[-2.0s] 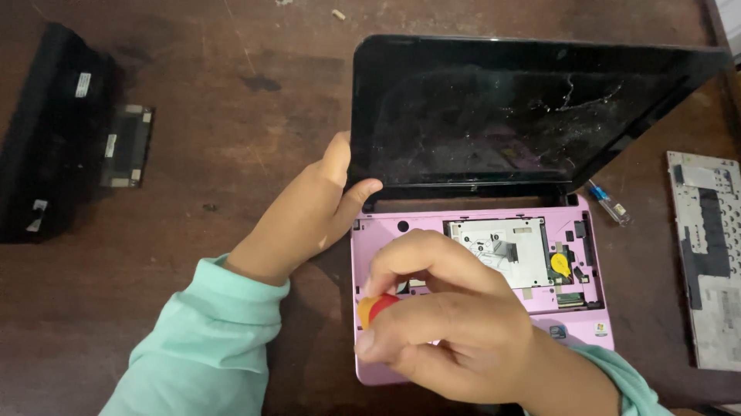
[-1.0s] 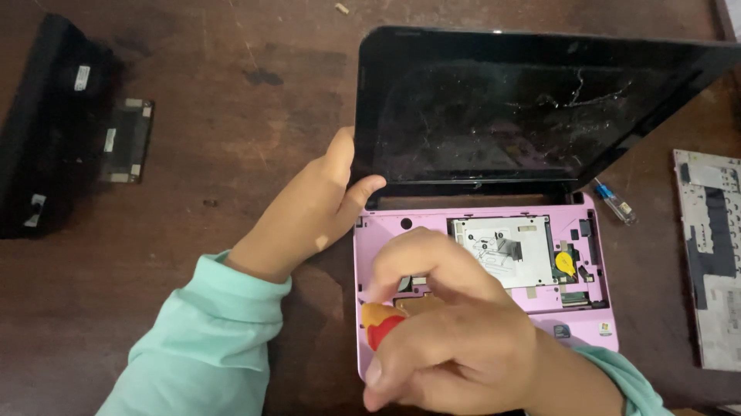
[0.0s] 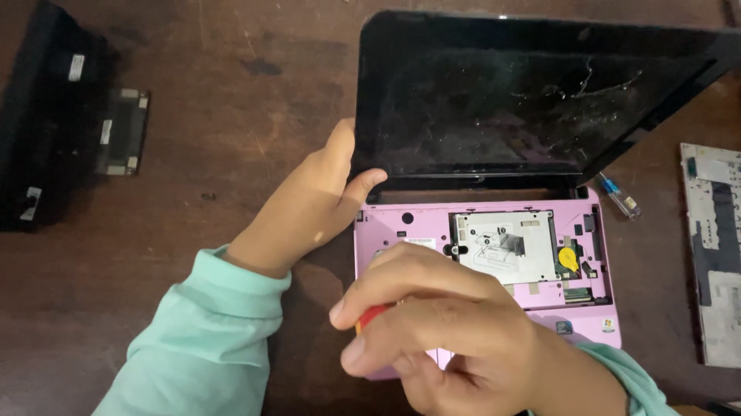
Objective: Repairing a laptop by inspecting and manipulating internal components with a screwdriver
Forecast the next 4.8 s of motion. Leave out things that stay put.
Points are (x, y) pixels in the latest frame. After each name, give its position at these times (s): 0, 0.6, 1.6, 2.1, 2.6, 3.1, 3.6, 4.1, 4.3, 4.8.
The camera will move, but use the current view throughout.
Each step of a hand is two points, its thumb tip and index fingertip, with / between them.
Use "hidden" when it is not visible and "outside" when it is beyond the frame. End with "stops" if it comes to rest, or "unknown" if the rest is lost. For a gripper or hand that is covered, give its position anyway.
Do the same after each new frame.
yellow screwdriver with red cap: (369, 318) (375, 318) (385, 319) (376, 319) (374, 309) (379, 312) (378, 323) (368, 320) stops
right hand: (398, 340)/(356, 363) (363, 333)/(357, 361) (371, 342)/(381, 383) (371, 339)/(361, 363) (392, 329)/(353, 346) (413, 341)/(373, 345) (367, 343)/(361, 374) (384, 357)/(341, 354) (386, 362)/(341, 349) (408, 343)/(361, 356)

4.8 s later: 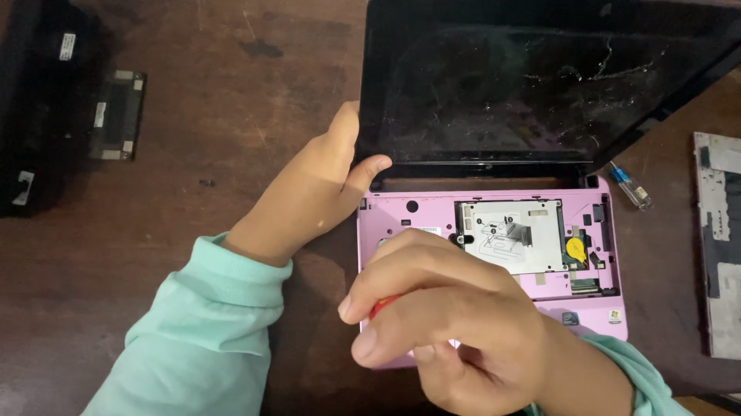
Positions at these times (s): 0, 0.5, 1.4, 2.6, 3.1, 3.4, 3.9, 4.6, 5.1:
yellow screwdriver with red cap: (381, 306) (384, 309) (384, 295) (532, 212) (613, 204) (616, 203) (630, 202) (502, 267) (501, 266)
tiny black screw: hidden hidden hidden (383, 247) (213, 168) hidden hidden hidden hidden
left hand: (382, 162)/(375, 126) (382, 163)/(371, 124) (383, 161)/(375, 119) (391, 269)/(388, 264) (202, 169)/(214, 170) (205, 179)/(220, 179) (233, 162)/(232, 137) (376, 149)/(390, 112) (372, 150)/(385, 116)
right hand: (421, 335)/(370, 348) (367, 335)/(361, 357) (413, 339)/(360, 330) (576, 235)/(622, 166) (671, 230)/outside (667, 224)/outside (678, 224)/outside (519, 293)/(538, 250) (519, 286)/(539, 244)

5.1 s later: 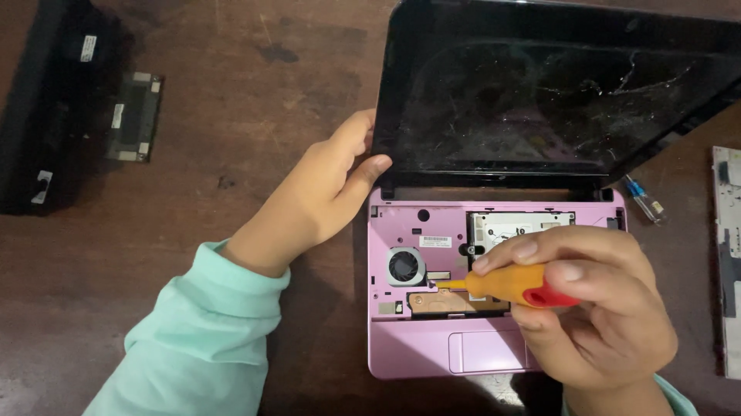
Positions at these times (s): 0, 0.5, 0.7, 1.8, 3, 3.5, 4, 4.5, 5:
yellow screwdriver with red cap: (512, 284) (484, 298) (474, 296) (475, 311) (477, 306) (484, 306) (489, 300) (483, 302) (488, 307)
right hand: (530, 305)/(551, 264) (483, 318)/(507, 294) (499, 309)/(491, 298) (482, 336)/(500, 328) (496, 333)/(500, 316) (514, 323)/(500, 322) (489, 328)/(517, 316) (506, 324)/(503, 304) (534, 320)/(516, 317)

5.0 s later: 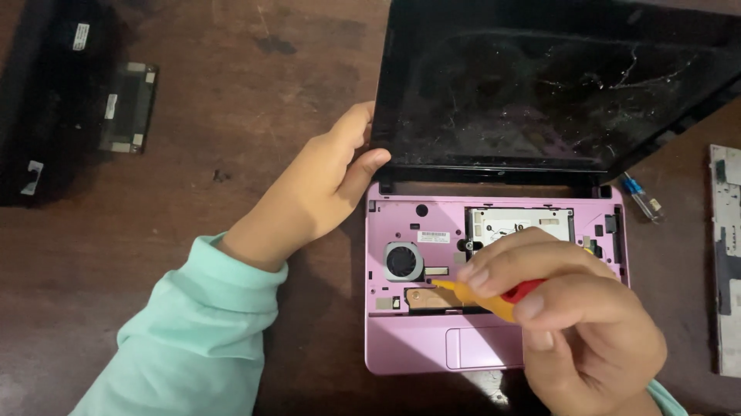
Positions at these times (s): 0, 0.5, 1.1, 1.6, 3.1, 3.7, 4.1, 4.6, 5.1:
yellow screwdriver with red cap: (492, 299) (487, 295) (477, 300) (488, 293) (492, 302) (491, 297) (487, 299) (485, 298) (495, 302)
right hand: (539, 313)/(521, 309) (481, 316)/(510, 314) (495, 320)/(499, 298) (522, 315)/(500, 304) (530, 323)/(519, 322) (481, 323)/(512, 321) (497, 323)/(509, 294) (518, 320)/(510, 306) (474, 332)/(513, 330)

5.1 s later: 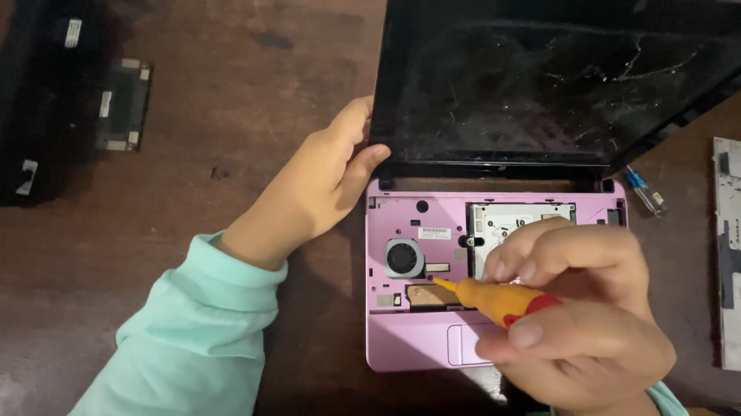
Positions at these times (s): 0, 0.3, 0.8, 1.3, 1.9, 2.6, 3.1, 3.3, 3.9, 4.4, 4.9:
yellow screwdriver with red cap: (498, 300) (497, 294) (494, 295) (491, 294) (514, 288) (542, 279) (545, 301) (539, 303) (520, 306) (552, 289) (507, 269)
left hand: (382, 148)/(395, 108) (384, 146)/(396, 107) (385, 145)/(398, 104) (387, 146)/(398, 109) (584, 289)/(622, 304) (551, 274)/(605, 315) (553, 300)/(571, 279) (560, 311)/(567, 280) (573, 311)/(533, 295) (547, 291)/(559, 271) (355, 115)/(367, 69)
right hand: (476, 332)/(516, 329) (485, 311)/(516, 315) (512, 316)/(518, 292) (533, 317)/(515, 306) (512, 289)/(524, 269) (500, 320)/(564, 268) (496, 309)/(573, 258) (493, 311)/(568, 263) (484, 315)/(545, 260) (473, 283)/(573, 242) (478, 278)/(555, 246)

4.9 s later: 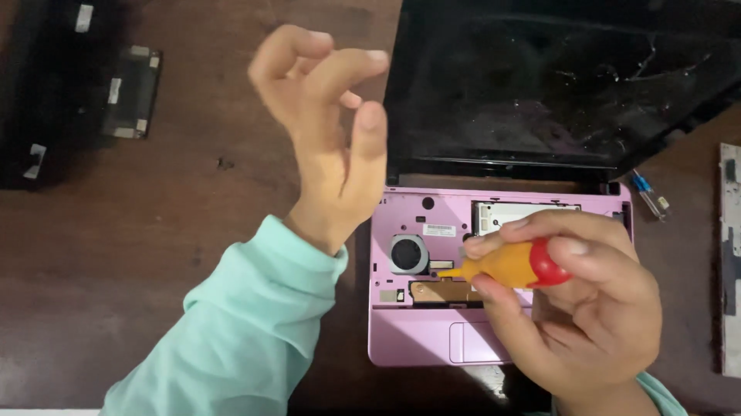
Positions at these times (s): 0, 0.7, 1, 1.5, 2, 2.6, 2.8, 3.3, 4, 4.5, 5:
yellow screwdriver with red cap: (513, 265) (508, 289) (479, 272) (478, 272) (454, 287) (463, 292) (468, 291) (468, 285) (481, 288) (487, 278) (489, 279)
left hand: (367, 107)/(380, 61) (396, 92)/(396, 54) (410, 106)/(400, 64) (408, 104)/(397, 65) (410, 104)/(399, 65) (409, 102)/(397, 62) (411, 105)/(400, 63) (410, 102)/(400, 65) (414, 102)/(399, 63) (415, 104)/(400, 63) (396, 93)/(377, 37)
right hand: (484, 274)/(563, 242) (463, 303)/(512, 319) (471, 284)/(482, 283) (442, 270)/(448, 267) (432, 261)/(434, 258) (447, 274)/(447, 275) (464, 277)/(464, 277) (501, 283)/(496, 286) (478, 319)/(487, 305) (478, 277)/(494, 236) (505, 277)/(495, 261)

